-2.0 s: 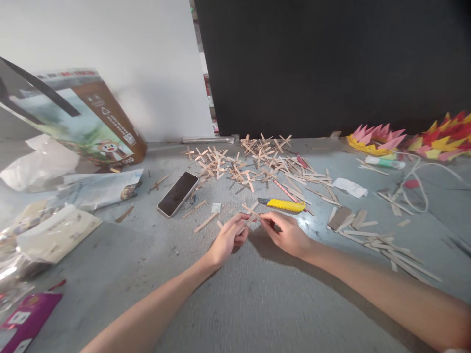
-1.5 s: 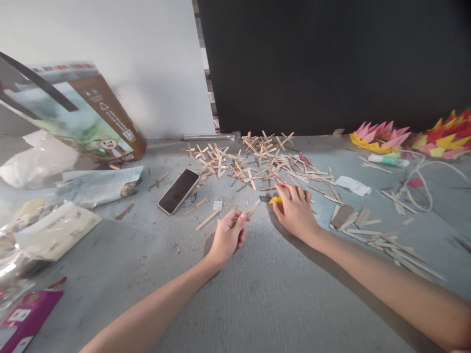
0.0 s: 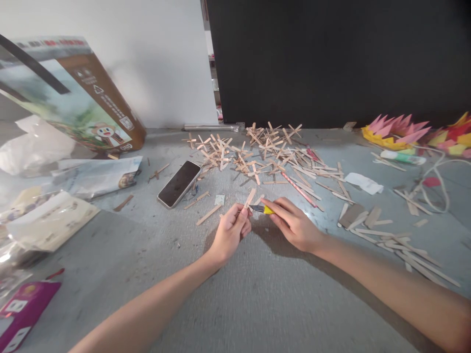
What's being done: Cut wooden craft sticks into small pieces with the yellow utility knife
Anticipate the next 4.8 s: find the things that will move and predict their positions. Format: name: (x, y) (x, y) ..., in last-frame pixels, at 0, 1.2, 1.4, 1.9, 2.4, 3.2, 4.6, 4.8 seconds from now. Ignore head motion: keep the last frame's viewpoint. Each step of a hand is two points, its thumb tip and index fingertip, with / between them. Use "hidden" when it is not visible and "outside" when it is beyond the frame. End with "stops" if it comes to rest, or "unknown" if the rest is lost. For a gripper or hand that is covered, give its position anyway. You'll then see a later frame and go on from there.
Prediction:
wooden craft stick: (247, 203) (252, 207) (252, 208) (250, 206) (253, 209) stops
left hand: (248, 207)/(250, 218) (254, 213)/(254, 226) (254, 213)/(254, 226) (253, 213)/(251, 227) (255, 213)/(252, 228) (256, 215)/(252, 229) (260, 217)/(255, 231) (259, 218)/(255, 230)
right hand: (273, 217)/(260, 200) (277, 215)/(261, 205) (275, 215)/(260, 206) (273, 217)/(259, 206) (273, 215)/(259, 208) (273, 215)/(259, 208) (273, 213)/(269, 217) (272, 213)/(268, 218)

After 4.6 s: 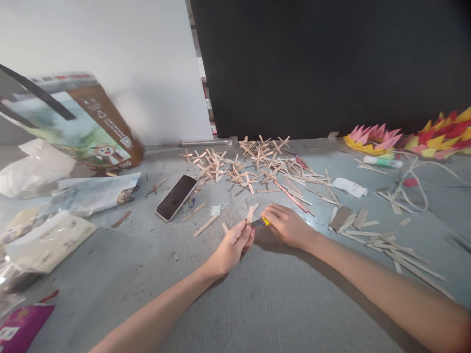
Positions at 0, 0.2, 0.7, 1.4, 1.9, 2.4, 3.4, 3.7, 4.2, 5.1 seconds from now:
yellow utility knife: (270, 222) (269, 222) (269, 221) (268, 222) (269, 222) (270, 220) (268, 224) (271, 225) (279, 229) (267, 232)
wooden craft stick: (249, 219) (249, 220) (248, 218) (248, 220) (249, 219) (248, 217) (237, 221) (239, 217) (241, 228) (242, 215)
left hand: (254, 225)/(251, 239) (253, 225)/(251, 238) (252, 225)/(251, 238) (252, 227)/(251, 240) (252, 226)/(251, 240) (253, 225)/(251, 238) (246, 220)/(244, 228) (249, 221)/(244, 229) (258, 231)/(250, 231) (243, 220)/(248, 229)
right hand: (268, 220)/(264, 225) (266, 221)/(263, 226) (265, 220)/(262, 225) (265, 222)/(262, 226) (267, 222)/(262, 225) (267, 219)/(263, 222) (254, 231)/(264, 232) (255, 233)/(263, 234) (261, 235)/(268, 236) (265, 237)/(256, 227)

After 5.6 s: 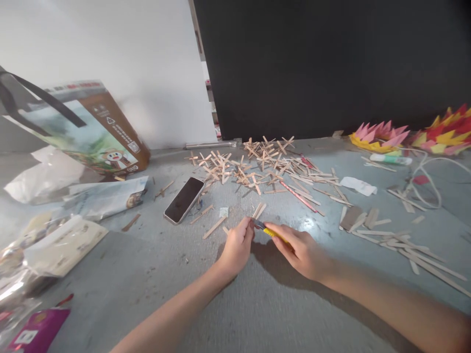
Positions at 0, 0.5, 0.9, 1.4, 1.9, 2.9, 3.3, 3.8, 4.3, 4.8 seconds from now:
yellow utility knife: (274, 234) (275, 236) (276, 238) (276, 239) (276, 239) (274, 235) (275, 235) (274, 235) (276, 233) (273, 244)

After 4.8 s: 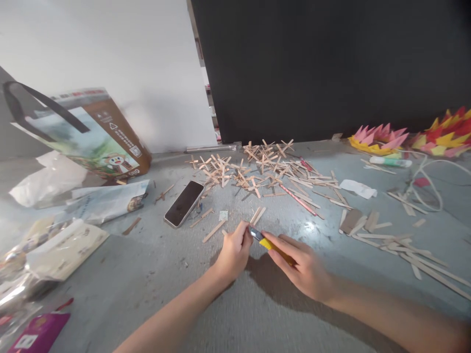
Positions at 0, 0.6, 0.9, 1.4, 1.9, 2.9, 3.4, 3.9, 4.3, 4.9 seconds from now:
right hand: (274, 253)/(261, 235) (274, 251)/(262, 234) (275, 249)/(261, 232) (275, 249)/(262, 233) (275, 246)/(261, 232) stops

